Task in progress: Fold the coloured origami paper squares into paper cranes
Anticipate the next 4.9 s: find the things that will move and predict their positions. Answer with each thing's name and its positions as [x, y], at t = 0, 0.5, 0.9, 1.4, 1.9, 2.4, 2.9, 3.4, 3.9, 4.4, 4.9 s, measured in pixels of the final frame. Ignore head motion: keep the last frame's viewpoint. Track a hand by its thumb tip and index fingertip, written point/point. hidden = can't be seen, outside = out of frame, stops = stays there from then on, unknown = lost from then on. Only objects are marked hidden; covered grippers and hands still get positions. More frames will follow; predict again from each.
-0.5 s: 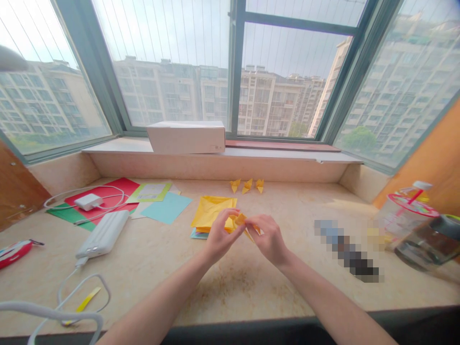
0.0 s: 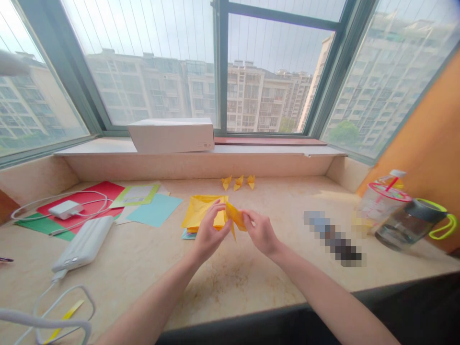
left hand: [230, 219]/[229, 210] [229, 218]/[228, 217] [230, 219]/[229, 220] [227, 216]/[225, 212] [230, 221]/[227, 215] [228, 217]/[228, 216] [230, 217]/[230, 215] [235, 221]/[234, 220] [235, 222]/[234, 221] [226, 213]/[227, 212] [220, 215]/[226, 215]
right hand: [243, 216]/[236, 213] [237, 224]/[231, 214] [241, 224]/[233, 216] [241, 217]/[236, 217] [239, 215]/[237, 218] [238, 219]/[236, 216] [244, 219]/[236, 216] [242, 217]/[244, 207] [239, 223]/[241, 217] [249, 214]/[248, 212] [254, 211]/[256, 209]

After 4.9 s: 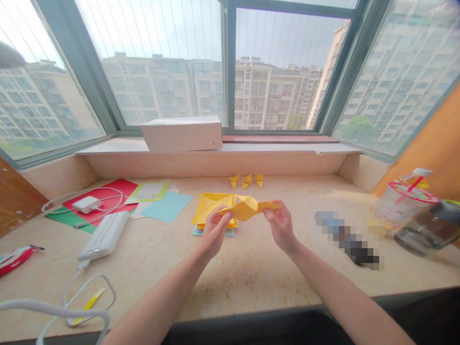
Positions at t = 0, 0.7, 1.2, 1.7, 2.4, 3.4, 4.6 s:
yellow origami paper (crane / creased sheet): [245, 207] [245, 221] [242, 219] [244, 227] [246, 217] [245, 214] [241, 213]
left hand: [230, 212]/[235, 213] [245, 221]/[244, 218] [240, 219]/[239, 211] [239, 226]/[243, 216] [243, 224]/[243, 214] [244, 226]/[245, 224] [244, 221]/[243, 214]
right hand: [264, 209]/[266, 208] [261, 218]/[262, 218] [258, 223]/[253, 207] [253, 228]/[251, 222] [259, 214]/[260, 203] [256, 209]/[254, 209] [255, 216]/[254, 220]

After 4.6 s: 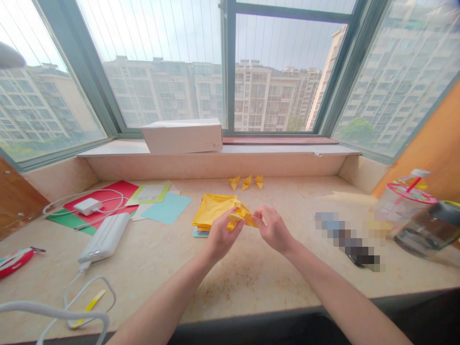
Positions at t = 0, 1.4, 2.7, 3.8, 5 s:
yellow origami paper (crane / creased sheet): [241, 215] [247, 211] [251, 216] [239, 211] [221, 210]
left hand: [244, 222]/[243, 215] [246, 229]/[247, 230] [248, 241]/[259, 242] [224, 204]/[219, 199] [228, 218]/[232, 209]
right hand: [255, 218]/[254, 221] [263, 204]/[264, 207] [263, 203]/[259, 211] [257, 208]/[257, 200] [254, 218]/[248, 217]

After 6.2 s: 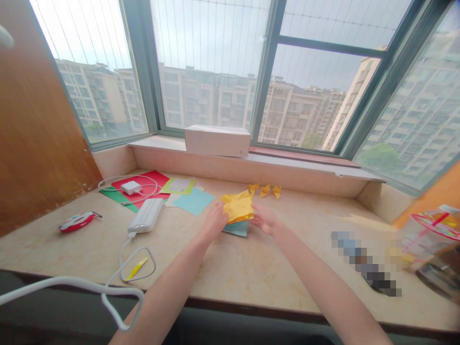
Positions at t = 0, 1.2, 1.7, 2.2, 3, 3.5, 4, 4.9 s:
stack of creased yellow, red and blue papers: [237, 210] [231, 208] [247, 204] [263, 215] [265, 223] [272, 223] [258, 211] [269, 218]
left hand: [225, 212]/[228, 206] [224, 211]/[224, 203] [242, 207]/[240, 200] [249, 216]/[247, 210] [252, 215]/[251, 213] [253, 212]/[253, 211] [242, 199]/[240, 199] [259, 217]/[257, 218]

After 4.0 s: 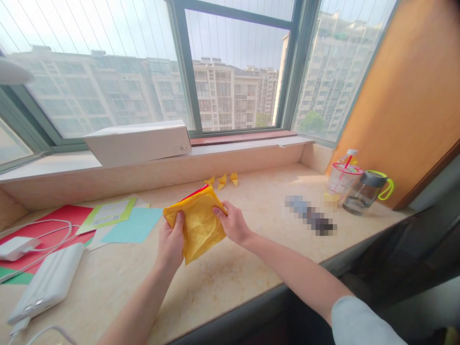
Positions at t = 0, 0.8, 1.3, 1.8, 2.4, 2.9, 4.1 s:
stack of creased yellow, red and blue papers: [198, 222] [213, 223] [194, 220] [190, 225] [184, 223] stops
small yellow paper crane: [234, 178] [234, 178] [234, 178] [234, 178] [229, 178] [214, 201] [222, 214]
left hand: [185, 211]/[187, 209] [209, 223]/[211, 221] [186, 221]/[175, 211] [199, 223]/[201, 218] [194, 225]/[196, 215] [203, 218]/[199, 205] [215, 220]/[216, 222]
right hand: [215, 209]/[214, 212] [229, 201]/[223, 200] [226, 210]/[222, 206] [227, 207]/[222, 207] [235, 183]/[232, 184] [221, 204]/[215, 203] [230, 211]/[226, 211]

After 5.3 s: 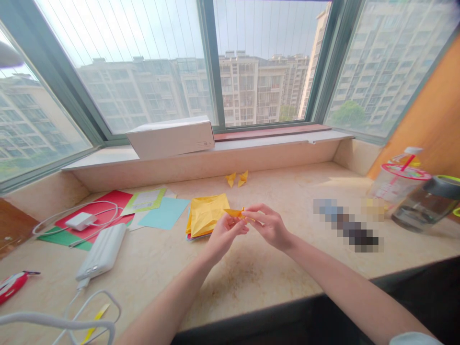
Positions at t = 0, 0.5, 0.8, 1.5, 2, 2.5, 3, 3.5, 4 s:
small yellow paper crane: [236, 214] [242, 211] [243, 210] [244, 211] [247, 216] [246, 218] [243, 223] [246, 222] [242, 217]
left hand: [246, 220]/[241, 220] [241, 216]/[238, 208] [238, 215]/[235, 206] [236, 217]/[235, 212] [238, 221]/[242, 218] [243, 222]/[247, 221] [244, 224]/[244, 218] [245, 228]/[249, 221] [241, 223]/[242, 210]
right hand: [251, 221]/[242, 216] [253, 213]/[249, 208] [254, 210]/[251, 208] [254, 212]/[249, 207] [253, 213]/[248, 211] [253, 212]/[252, 215] [252, 218]/[256, 226] [256, 204]/[261, 217] [250, 215]/[249, 214]

